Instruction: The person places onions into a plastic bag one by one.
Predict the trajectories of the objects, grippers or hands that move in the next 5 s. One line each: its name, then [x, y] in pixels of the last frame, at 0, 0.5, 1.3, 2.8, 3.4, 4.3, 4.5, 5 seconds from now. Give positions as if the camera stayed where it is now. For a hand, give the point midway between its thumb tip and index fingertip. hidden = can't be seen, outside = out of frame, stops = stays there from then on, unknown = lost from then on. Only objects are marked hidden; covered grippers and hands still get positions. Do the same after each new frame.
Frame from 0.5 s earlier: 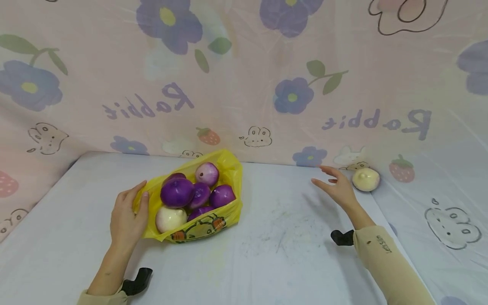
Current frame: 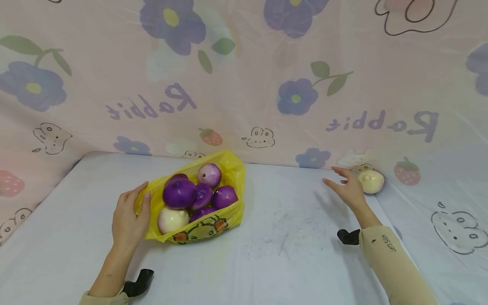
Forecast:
pale white peeled onion: [371, 181] [371, 181] [367, 177] [359, 185] [352, 184] [336, 182] [331, 181] [321, 181]
right hand: [332, 173] [342, 173] [363, 170] [364, 183] [356, 180] [341, 180] [336, 179] [325, 178]

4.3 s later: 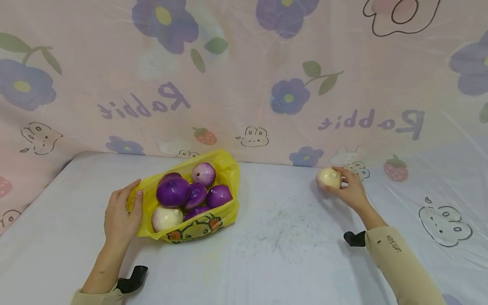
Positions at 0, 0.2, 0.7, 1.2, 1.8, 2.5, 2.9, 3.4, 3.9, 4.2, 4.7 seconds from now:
pale white peeled onion: [329, 180] [324, 179] [314, 178] [306, 177] [297, 175] [282, 173] [271, 171] [258, 168] [244, 168] [237, 170] [216, 174]
right hand: [333, 178] [328, 177] [317, 176] [310, 175] [300, 174] [286, 172] [275, 169] [260, 168] [247, 168] [239, 168] [218, 173]

